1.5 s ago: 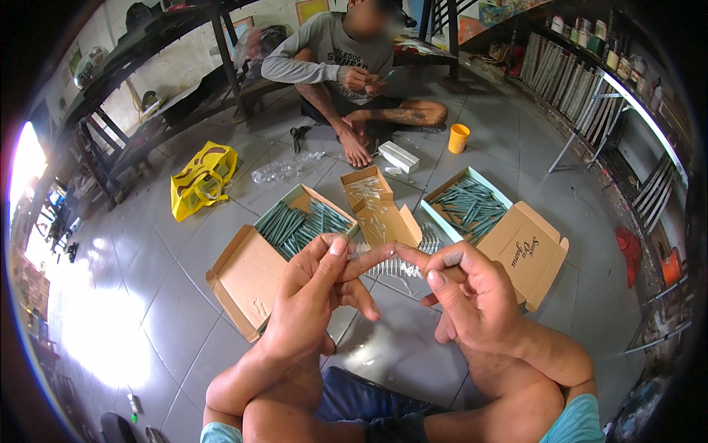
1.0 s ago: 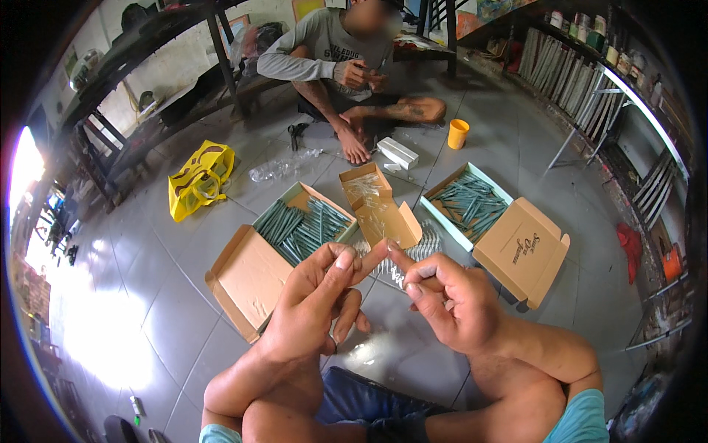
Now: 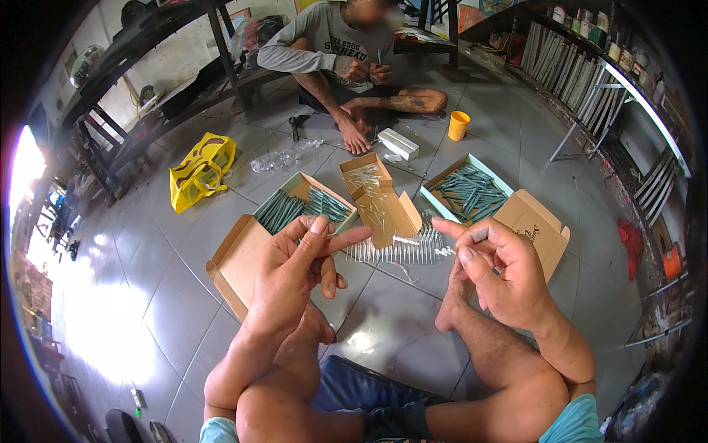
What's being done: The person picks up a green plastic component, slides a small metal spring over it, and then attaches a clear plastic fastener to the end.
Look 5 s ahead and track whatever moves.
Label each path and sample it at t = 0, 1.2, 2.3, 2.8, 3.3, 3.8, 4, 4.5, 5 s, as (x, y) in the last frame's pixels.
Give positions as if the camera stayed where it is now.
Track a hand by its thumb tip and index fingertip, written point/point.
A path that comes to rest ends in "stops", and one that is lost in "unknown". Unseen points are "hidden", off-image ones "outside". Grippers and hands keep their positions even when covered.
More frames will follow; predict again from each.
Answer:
thin clear plastic strip: (406, 241) (408, 235) (387, 236) (384, 245) (407, 232) (407, 230) (406, 230) (407, 229) (406, 240)
left hand: (314, 218)/(331, 233) (309, 214)/(328, 229) (316, 220)/(338, 234) (324, 227)/(342, 240) (303, 216)/(323, 233) (300, 214)/(318, 234) (299, 214)/(318, 233) (296, 214)/(318, 232) (308, 222)/(335, 233)
right hand: (465, 256)/(464, 253) (475, 244)/(473, 247) (433, 266)/(436, 263) (423, 267)/(424, 262) (477, 233)/(469, 233) (482, 231)/(476, 232) (484, 229)/(476, 232) (488, 225)/(478, 231) (452, 248)/(442, 244)

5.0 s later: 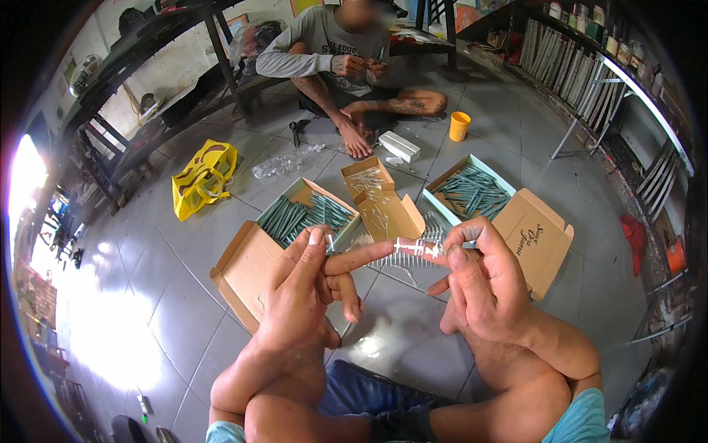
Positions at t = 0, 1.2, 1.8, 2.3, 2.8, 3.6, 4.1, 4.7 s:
thin clear plastic strip: (406, 247) (403, 239) (407, 233) (407, 231) (409, 230) (432, 245) (440, 262) (425, 265)
left hand: (308, 231)/(336, 240) (295, 227)/(318, 237) (285, 227)/(312, 228) (284, 224)/(313, 224) (284, 225)/(310, 222) (351, 253)/(348, 256) (388, 282)/(380, 271) (412, 278)/(416, 266)
right hand: (453, 253)/(443, 249) (478, 237)/(471, 237) (494, 230)/(485, 234) (501, 223)/(490, 230) (503, 226)/(492, 229) (488, 239)/(484, 246) (464, 259)/(460, 267) (430, 254)/(426, 269)

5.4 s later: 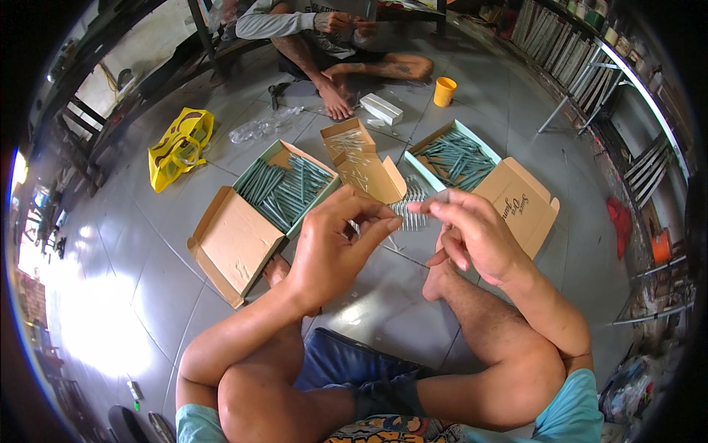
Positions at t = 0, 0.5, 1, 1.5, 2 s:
thin clear plastic strip: (405, 216) (401, 212) (400, 213) (400, 196) (434, 174)
left hand: (393, 226)/(385, 216) (389, 212)/(385, 219) (391, 217)/(387, 221) (364, 198)/(361, 198) (387, 236)/(376, 194)
right hand: (434, 202)/(424, 215) (414, 225)/(414, 207) (408, 224)/(409, 211) (423, 200)/(421, 198) (459, 180)/(446, 173)

